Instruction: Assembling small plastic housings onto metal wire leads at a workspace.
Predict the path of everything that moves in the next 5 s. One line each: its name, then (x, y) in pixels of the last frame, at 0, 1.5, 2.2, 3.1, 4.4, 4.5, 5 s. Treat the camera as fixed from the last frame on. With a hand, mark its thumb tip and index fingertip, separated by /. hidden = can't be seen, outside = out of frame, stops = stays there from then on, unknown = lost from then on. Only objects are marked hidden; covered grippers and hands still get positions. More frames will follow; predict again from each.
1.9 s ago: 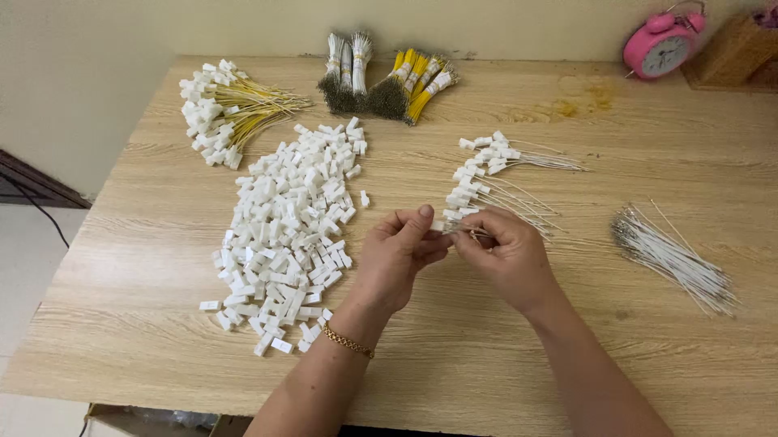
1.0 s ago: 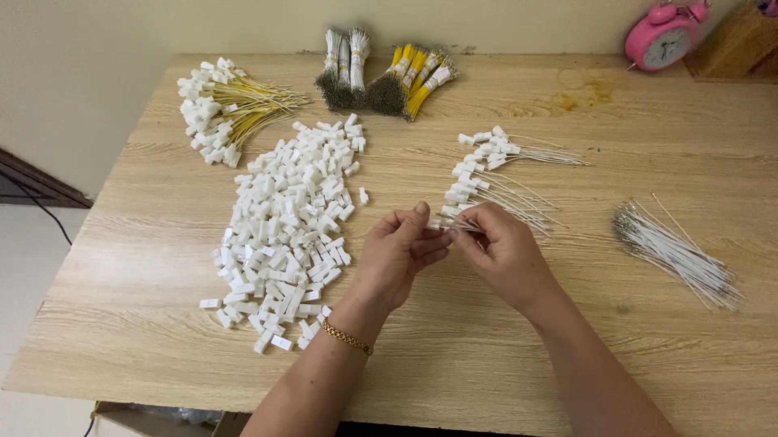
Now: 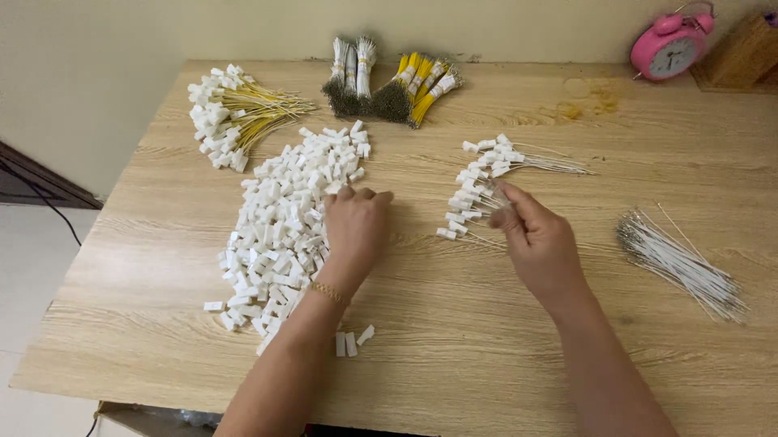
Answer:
small bunch of white wire leads: (500, 199) (479, 231) (473, 233) (470, 230) (470, 233) (472, 234) (478, 222)
white plastic housing: hidden (434, 228) (448, 235) (444, 227) stops
left hand: (376, 204)/(384, 197) (422, 224)/(434, 222) (433, 233)/(446, 229) (435, 222)/(444, 222) (434, 228)/(441, 228) (435, 228)/(442, 227) (409, 214)/(395, 197)
right hand: (499, 214)/(496, 189) (462, 236)/(459, 237) (457, 239)/(457, 245) (457, 236)/(461, 240) (456, 243)/(455, 245) (456, 241)/(458, 246) (476, 225)/(469, 220)

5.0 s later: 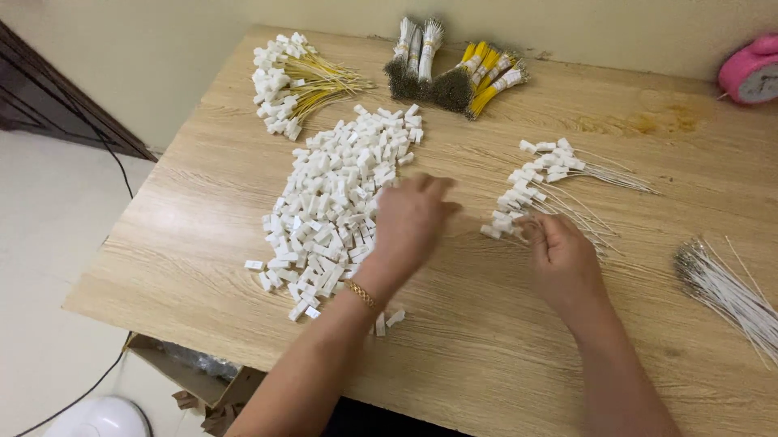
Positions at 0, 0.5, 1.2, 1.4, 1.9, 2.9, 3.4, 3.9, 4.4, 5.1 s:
small bunch of white wire leads: (530, 226) (536, 228) (532, 233) (535, 228) (543, 242) (529, 245) (517, 233) (535, 223) (525, 241) (546, 223)
white plastic housing: hidden hidden hidden (439, 216) (475, 221) (492, 233) (489, 232) (493, 238) (493, 238) hidden
white plastic housing: hidden hidden hidden hidden (421, 194) (421, 194) (421, 194) (446, 221) (498, 228) (504, 229)
left hand: (459, 207)/(447, 187) (421, 215)/(421, 212) (430, 220)/(433, 209) (440, 232)/(440, 203) (472, 231)/(479, 223) (475, 231)/(484, 227) (492, 219)/(478, 209) (441, 220)/(435, 212) (493, 230)/(499, 221) (492, 226)/(501, 227)
right hand: (529, 228)/(520, 222) (525, 230)/(527, 236) (513, 234)/(507, 235) (520, 230)/(516, 229) (523, 244)/(521, 238) (510, 249)/(512, 247) (506, 241)/(502, 240) (529, 227)/(527, 230) (510, 244)/(504, 241) (537, 224)/(527, 224)

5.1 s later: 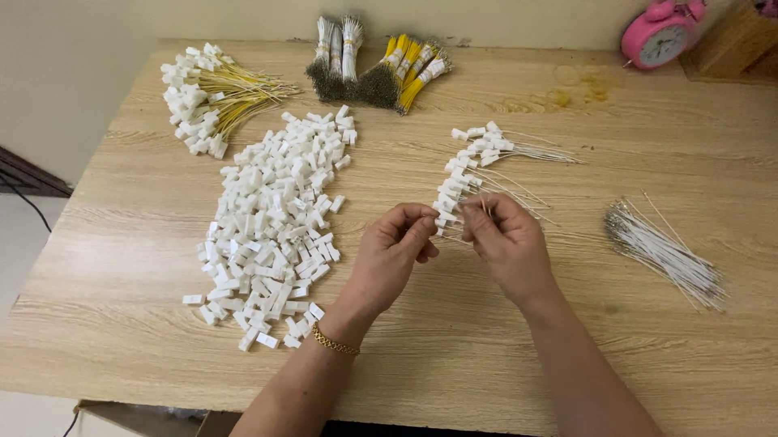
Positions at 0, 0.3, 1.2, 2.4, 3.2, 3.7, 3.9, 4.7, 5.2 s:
small bunch of white wire leads: (479, 209) (478, 219) (450, 243) (463, 226) (462, 247) (462, 250) (466, 238) (446, 226) (460, 210)
white plastic housing: (436, 222) (445, 215) (424, 242) (431, 231) hidden hidden hidden hidden hidden
white plastic housing: hidden hidden hidden (396, 226) (401, 224) (414, 235) (414, 233) (419, 226) (421, 210)
left hand: (428, 220)/(438, 219) (436, 218)/(443, 215) (416, 245)/(426, 234) (394, 230)/(389, 220) (395, 227)/(406, 203) (405, 235)/(412, 222) (403, 234)/(409, 222) (415, 224)/(416, 217) (354, 209)/(361, 202)
right hand: (471, 211)/(463, 212) (455, 222)/(452, 216) (437, 252)/(440, 243) (455, 235)/(454, 235) (441, 248)/(445, 258) (438, 248)/(442, 255) (438, 246)/(446, 250) (441, 228)/(444, 231) (459, 224)/(451, 201)

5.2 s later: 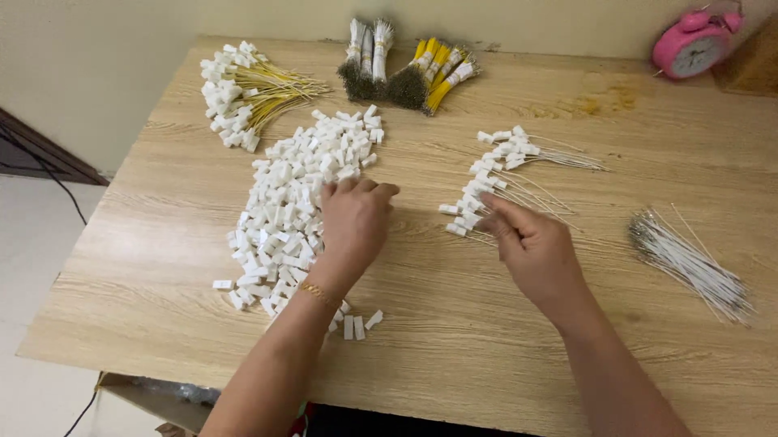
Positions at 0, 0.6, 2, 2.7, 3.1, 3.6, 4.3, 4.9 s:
small bunch of white wire leads: (489, 210) (491, 237) (495, 205) (483, 244) (482, 235) (479, 231) (493, 239) (478, 227)
white plastic housing: hidden (443, 222) (468, 210) hidden hidden hidden hidden hidden
left hand: (383, 205)/(389, 198) (432, 218)/(438, 206) (410, 247)/(407, 221) (437, 226)/(442, 217) (435, 222)/(442, 217) (435, 224)/(442, 217) (444, 225)/(451, 221) (456, 227)/(455, 215)
right hand: (487, 223)/(480, 201) (474, 238)/(473, 233) (497, 209)/(492, 208) (469, 251)/(468, 241) (477, 242)/(476, 229) (475, 239)/(478, 229) (480, 242)/(485, 231) (477, 231)/(483, 229)

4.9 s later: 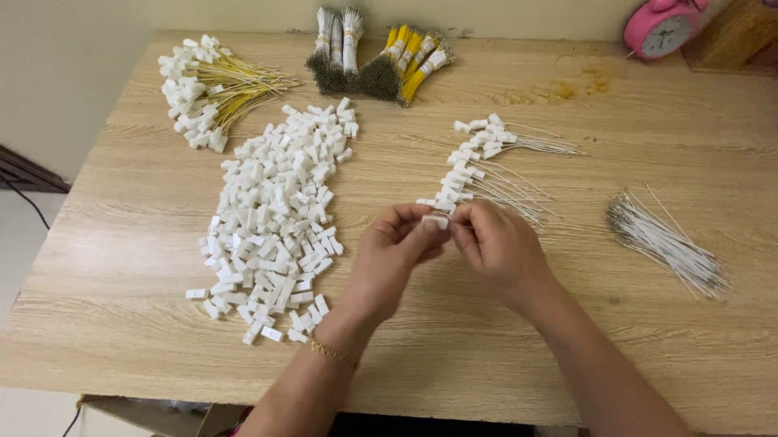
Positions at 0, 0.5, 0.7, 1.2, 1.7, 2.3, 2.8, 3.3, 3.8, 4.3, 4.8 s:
small bunch of white wire leads: hidden hidden hidden hidden (712, 193) (724, 188) (689, 192) (492, 208) (486, 217) (492, 215) (481, 210)
white plastic housing: (435, 222) (451, 217) (457, 215) (471, 210) (471, 210) (471, 210) (471, 210) (471, 210) hidden hidden hidden
white plastic housing: hidden hidden hidden hidden hidden hidden hidden hidden (393, 217) (405, 216) (419, 215)
left hand: (431, 223)/(430, 211) (388, 316)/(386, 261) (388, 274)/(389, 232) (399, 213)/(391, 183) (431, 250)/(432, 211) (677, 279)/(704, 229) (624, 192)/(628, 162) (437, 197)/(433, 172) (392, 234)/(381, 225) (404, 220)/(398, 205) (414, 224)/(425, 201)
right hand: (454, 226)/(460, 223) (480, 208)/(488, 177) (500, 197)/(511, 164) (634, 240)/(655, 212) (704, 195)/(700, 198) (727, 200)/(707, 197) (704, 202)/(673, 209) (492, 218)/(486, 221) (467, 227)/(471, 231) (473, 225)/(471, 226) (466, 221)/(470, 212)

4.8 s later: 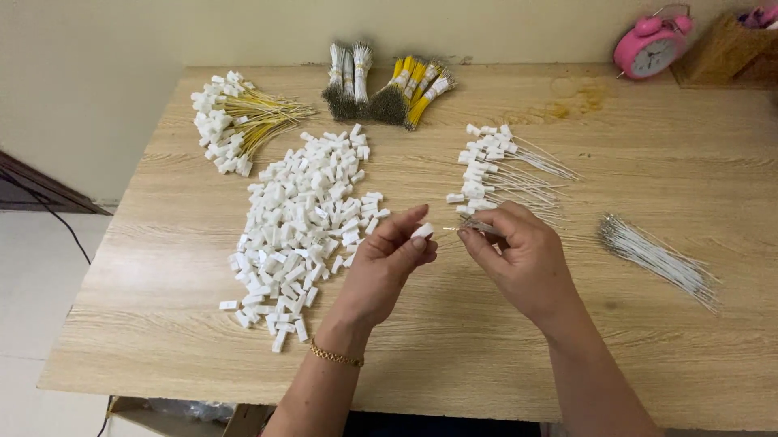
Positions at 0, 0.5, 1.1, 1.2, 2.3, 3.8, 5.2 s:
small bunch of white wire leads: (477, 226) (476, 229) (468, 238) (465, 239) (541, 205) (480, 243) (469, 240)
white plastic housing: (423, 231) (427, 234) (433, 240) (434, 243) (449, 222) stops
left hand: (418, 239)/(427, 218) (419, 241)/(430, 230) (421, 244)/(431, 229) (425, 247)/(436, 234) (418, 215)/(415, 200) (422, 236)/(422, 228) (434, 241)/(432, 232)
right hand: (463, 236)/(467, 228) (462, 240)/(465, 229) (456, 250)/(463, 240) (454, 252)/(461, 241) (531, 200)/(535, 206) (457, 252)/(456, 250) (455, 248)/(458, 241)

